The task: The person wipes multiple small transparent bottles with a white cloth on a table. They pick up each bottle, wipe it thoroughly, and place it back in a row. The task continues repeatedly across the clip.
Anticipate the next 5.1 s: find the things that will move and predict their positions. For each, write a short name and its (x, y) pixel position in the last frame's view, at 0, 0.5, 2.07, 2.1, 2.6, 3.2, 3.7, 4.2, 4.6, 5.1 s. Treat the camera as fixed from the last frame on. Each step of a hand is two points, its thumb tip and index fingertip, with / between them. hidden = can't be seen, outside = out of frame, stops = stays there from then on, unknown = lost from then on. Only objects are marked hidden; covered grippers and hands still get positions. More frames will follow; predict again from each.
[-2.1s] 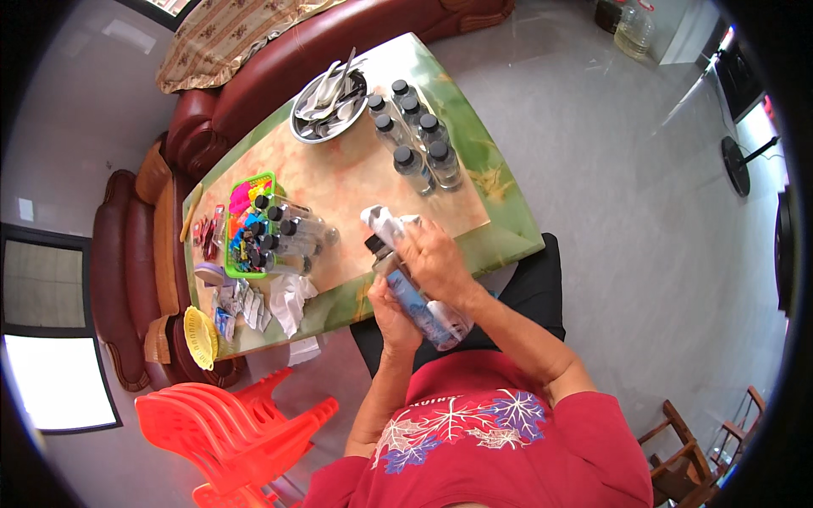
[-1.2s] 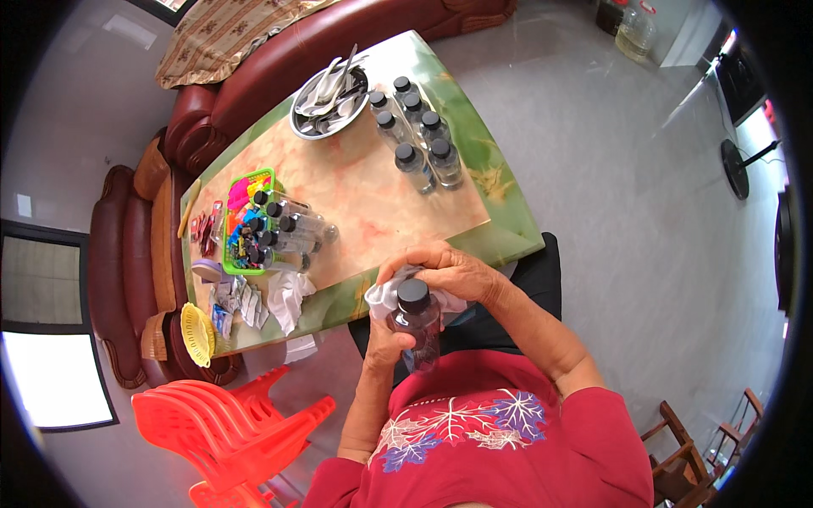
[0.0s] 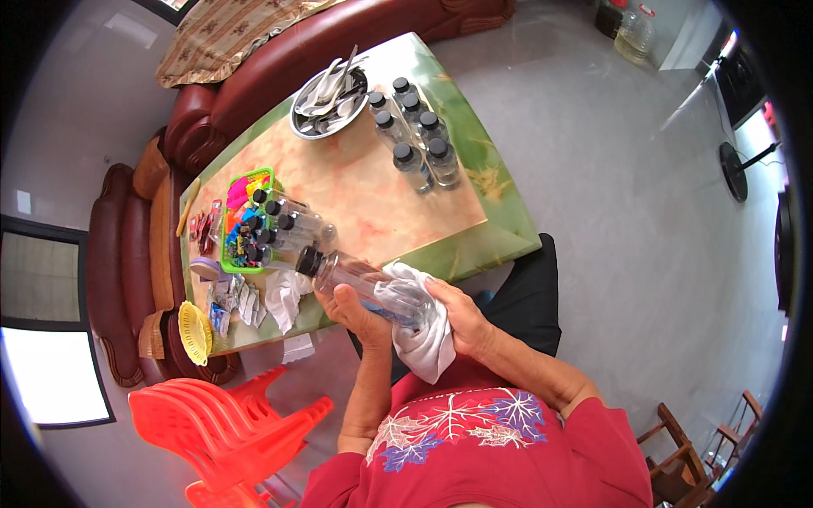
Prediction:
white cloth: (426, 328) (424, 327) (417, 364) (418, 371) (392, 295) (385, 266) (408, 324) (372, 253) (420, 250) (463, 222)
clear bottle with black cap and blue label: (366, 287) (353, 288) hidden hidden (418, 332) (347, 283) (350, 295) (353, 274) (370, 264) (358, 181)
left hand: (342, 289)/(337, 264) (351, 285)/(320, 268) (435, 396)/(456, 344) (434, 401)/(458, 350) (430, 356)/(421, 299) (312, 288)/(341, 254) (361, 286)/(321, 266) (355, 274)/(349, 260) (367, 259)/(351, 248) (375, 188)/(346, 177)
right hand: (425, 281)/(401, 276) (434, 307)/(426, 287) (441, 370)/(429, 378) (440, 380)/(432, 386) (418, 292)/(403, 293) (396, 303)/(389, 271) (417, 274)/(392, 284) (388, 299)/(387, 261) (429, 253)/(429, 238) (458, 249)/(456, 223)

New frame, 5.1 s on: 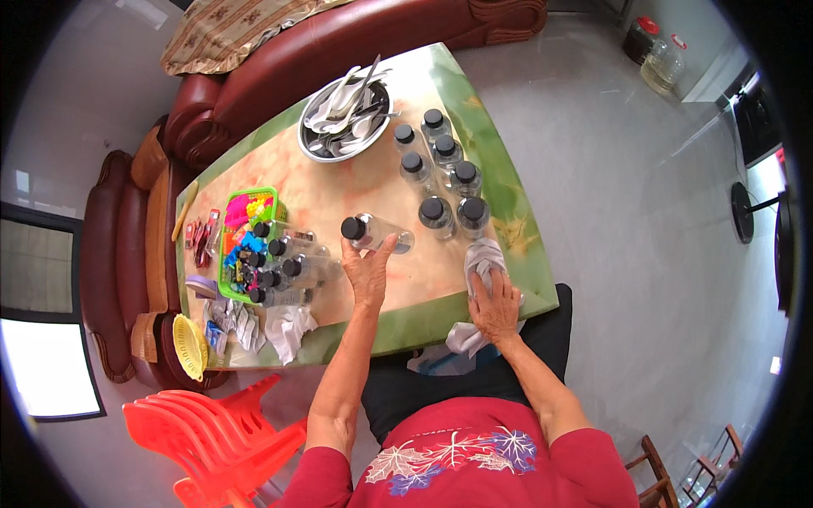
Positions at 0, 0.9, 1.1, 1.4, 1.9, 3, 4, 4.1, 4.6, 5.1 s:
white cloth: (483, 273) (483, 276) (484, 272) (484, 270) (473, 276) (486, 376) (408, 356) (408, 360) (440, 359) (442, 376)
clear bottle with black cap and blue label: (379, 235) (385, 174) stops
clear bottle with black cap and blue label: (313, 268) (313, 268) (313, 268) (313, 268) (320, 271) (426, 375) (433, 403) (435, 406) (441, 402) (454, 394)
left hand: (396, 239)/(362, 220) (405, 190)/(365, 160) (405, 206)/(354, 184) (358, 293)/(320, 290) (331, 266)/(306, 258) (375, 340)/(400, 328) (423, 359)/(421, 338) (424, 361)/(420, 340) (461, 386)/(424, 348) (484, 402)/(457, 362)
right hand: (474, 300)/(476, 275) (479, 306)/(477, 281) (481, 303)/(479, 279) (478, 303)/(480, 275) (468, 340)/(468, 290) (499, 382)/(492, 370) (428, 398)/(421, 380) (431, 397)/(424, 381) (455, 361)/(444, 343) (461, 395)/(447, 376)

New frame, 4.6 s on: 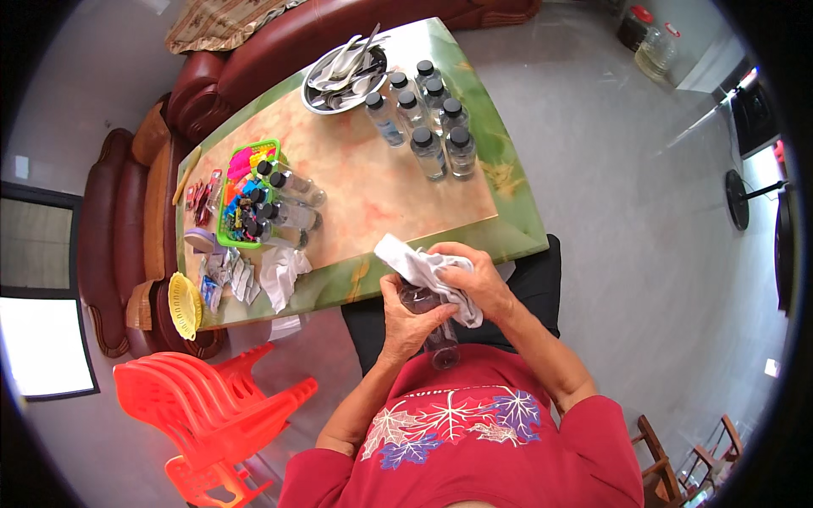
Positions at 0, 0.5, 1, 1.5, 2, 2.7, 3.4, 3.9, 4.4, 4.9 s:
white cloth: (429, 272) (431, 278) (455, 271) (448, 278) (479, 284) (421, 276) (461, 308) (413, 268) (436, 303) (417, 296)
clear bottle with black cap and blue label: (432, 325) (445, 316) (455, 311) (448, 313) (446, 306) (422, 323) (428, 328) (381, 269) (377, 260) (356, 264)
left hand: (452, 306)/(414, 268) (476, 324)/(447, 283) (485, 325)/(458, 281) (470, 317)/(445, 296) (466, 325)/(439, 295) (411, 288)/(413, 270) (410, 320)/(445, 299) (356, 271)/(373, 263) (351, 259)/(357, 249) (351, 255)/(348, 251)
right hand: (444, 272)/(434, 257) (451, 302)/(436, 277) (476, 289)/(464, 267) (458, 296)/(453, 280) (475, 259)/(465, 270) (431, 311)/(426, 280) (437, 280)/(418, 274) (417, 311)/(420, 267) (432, 280)/(425, 273) (425, 321)/(427, 287)

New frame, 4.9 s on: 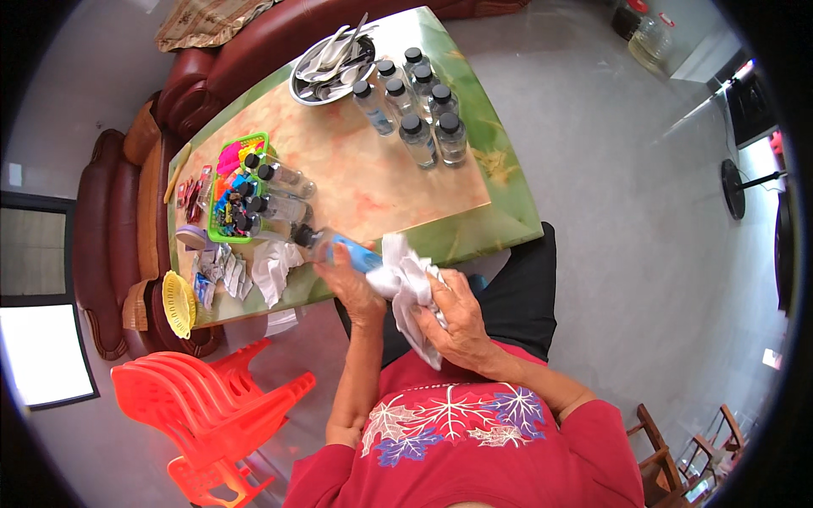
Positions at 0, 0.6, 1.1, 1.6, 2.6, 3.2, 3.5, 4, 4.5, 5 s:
white cloth: (408, 286) (419, 262) (390, 273) (405, 254) (461, 229) (404, 234) (401, 245) (417, 234) (426, 235) (421, 249)
clear bottle with black cap and blue label: (346, 255) (408, 294) (394, 270) (403, 288) (359, 271) (382, 282) (375, 277) (373, 286) (378, 287) (347, 280)
left hand: (340, 246)/(337, 242) (400, 285)/(400, 251) (403, 268)/(387, 251) (402, 275)/(392, 247) (317, 256)/(355, 249) (342, 258)/(385, 241) (331, 259)/(379, 238) (330, 263)/(379, 251) (338, 274)/(386, 247) (294, 264)/(344, 245)
right hand: (417, 312)/(418, 277) (406, 233)/(401, 233) (408, 265)/(402, 247) (401, 238)/(394, 228) (472, 227)/(460, 216) (429, 214)/(411, 213) (429, 262)/(436, 246) (448, 242)/(440, 246) (477, 220)/(459, 222) (466, 249)/(469, 225)

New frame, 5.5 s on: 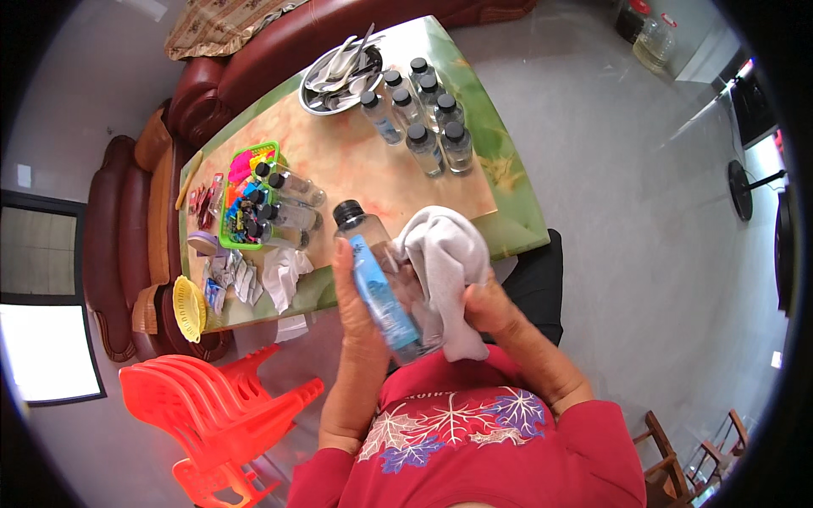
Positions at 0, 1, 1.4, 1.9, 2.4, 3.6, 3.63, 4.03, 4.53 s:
white cloth: (447, 267) (411, 229) (434, 322) (432, 328) (417, 277) (426, 328) (426, 327) (456, 265) (473, 232)
clear bottle with black cap and blue label: (384, 282) (393, 278) (356, 277) (345, 284) (398, 305) (352, 285) (351, 285) (365, 255) (378, 159)
left hand: (340, 244)/(378, 238) (383, 258)/(367, 238) (351, 273)/(333, 252) (360, 273)/(322, 256) (427, 318)/(385, 272) (382, 274)/(344, 267) (382, 273)/(343, 266) (374, 247)/(353, 235) (394, 170)/(367, 158)
right hand: (456, 288)/(432, 255) (407, 249)/(407, 230) (425, 274)/(406, 287) (418, 309)/(413, 299) (401, 245)/(394, 250) (410, 288)/(401, 295) (410, 289)/(401, 297) (451, 264)/(458, 249) (473, 251)/(477, 239)

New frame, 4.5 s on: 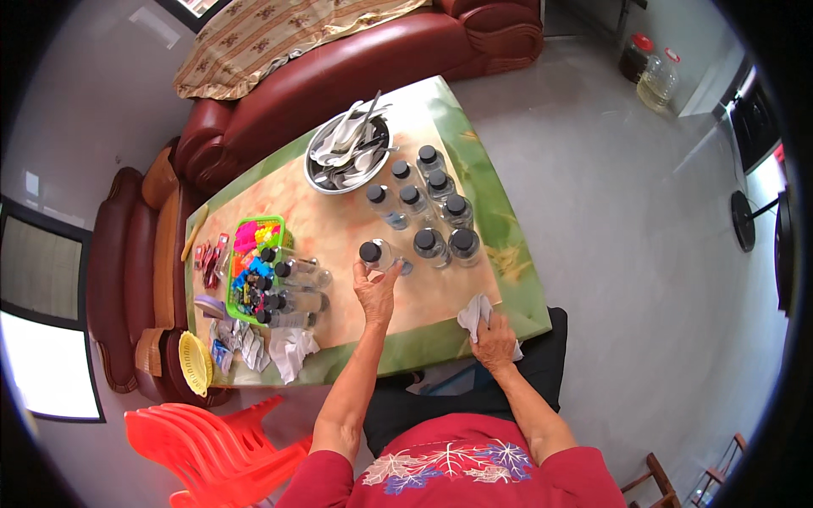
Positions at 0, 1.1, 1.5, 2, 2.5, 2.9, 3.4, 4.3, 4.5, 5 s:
white cloth: (478, 317) (481, 322) (479, 319) (431, 318) (404, 339) (415, 359) (411, 349) (426, 367) (438, 369) (427, 368)
clear bottle with black cap and blue label: (385, 257) (401, 229) stops
clear bottle with black cap: (304, 273) (304, 273) (312, 274) (397, 318) (409, 356) (400, 361) (379, 362) (386, 364) (415, 384) (397, 378)
left hand: (400, 265)/(374, 249) (328, 264)/(293, 251) (308, 277)/(289, 267) (388, 331)/(373, 316) (409, 366)/(396, 346) (395, 359)/(381, 335) (338, 360)/(339, 327) (375, 383)/(369, 341) (418, 403)/(387, 340) (413, 405)/(375, 356)
right hand: (477, 335)/(481, 324) (477, 340)/(484, 326) (476, 337)/(482, 324) (431, 340)/(442, 319) (406, 350)/(404, 326) (416, 378)/(426, 352) (408, 358)/(414, 337) (416, 377)/(426, 345) (425, 350)/(417, 330) (414, 353)/(405, 331)

